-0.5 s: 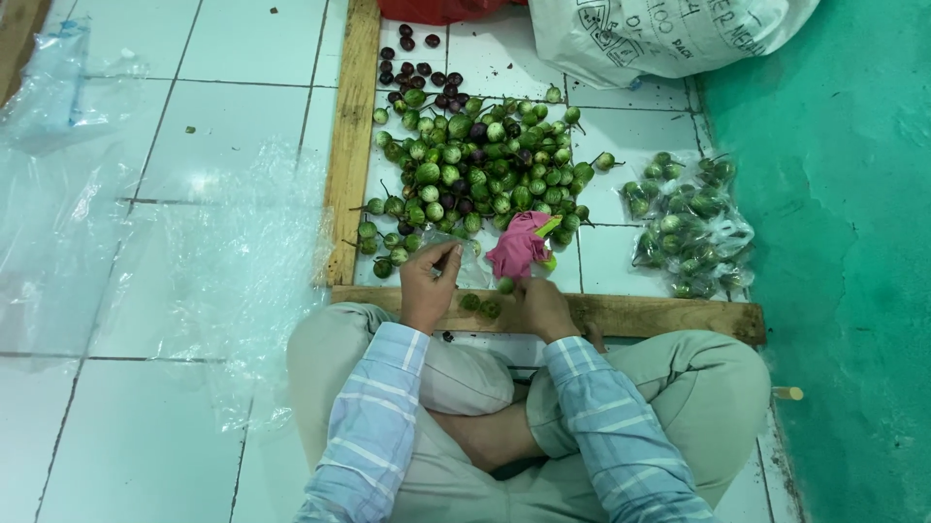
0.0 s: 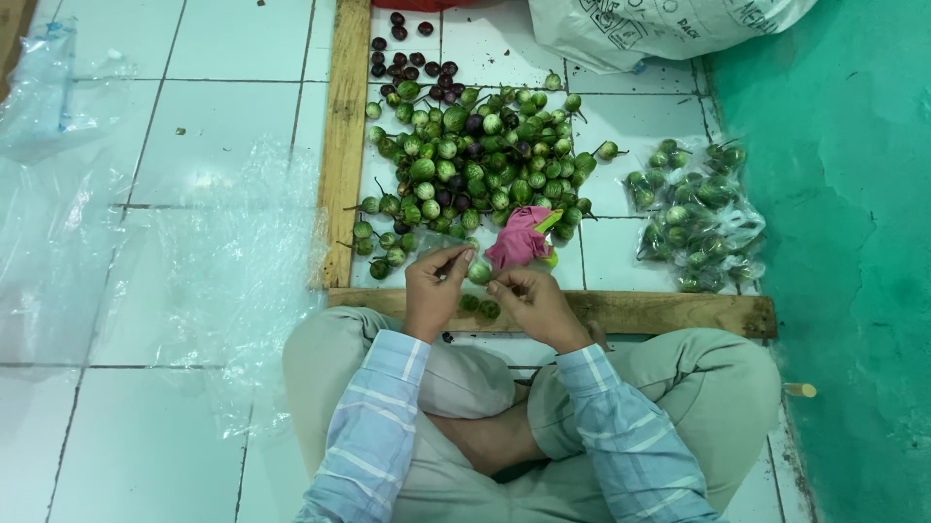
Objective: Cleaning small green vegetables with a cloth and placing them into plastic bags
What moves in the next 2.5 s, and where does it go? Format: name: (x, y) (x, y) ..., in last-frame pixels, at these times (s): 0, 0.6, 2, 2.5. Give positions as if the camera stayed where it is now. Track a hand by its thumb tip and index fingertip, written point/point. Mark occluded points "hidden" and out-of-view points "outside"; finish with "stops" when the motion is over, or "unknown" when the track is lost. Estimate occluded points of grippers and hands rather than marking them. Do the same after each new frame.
small round green eggplant: (479, 272) (470, 259) (463, 265) (428, 253)
small round green eggplant: (489, 308) (489, 308) (483, 276) (447, 252)
left hand: (467, 249)/(472, 244) (456, 247)/(463, 241) (457, 250)/(460, 245) (485, 263)/(492, 261)
right hand: (493, 283)/(489, 298) (513, 259)/(507, 258) (496, 276)/(497, 291) (496, 277)/(502, 287)

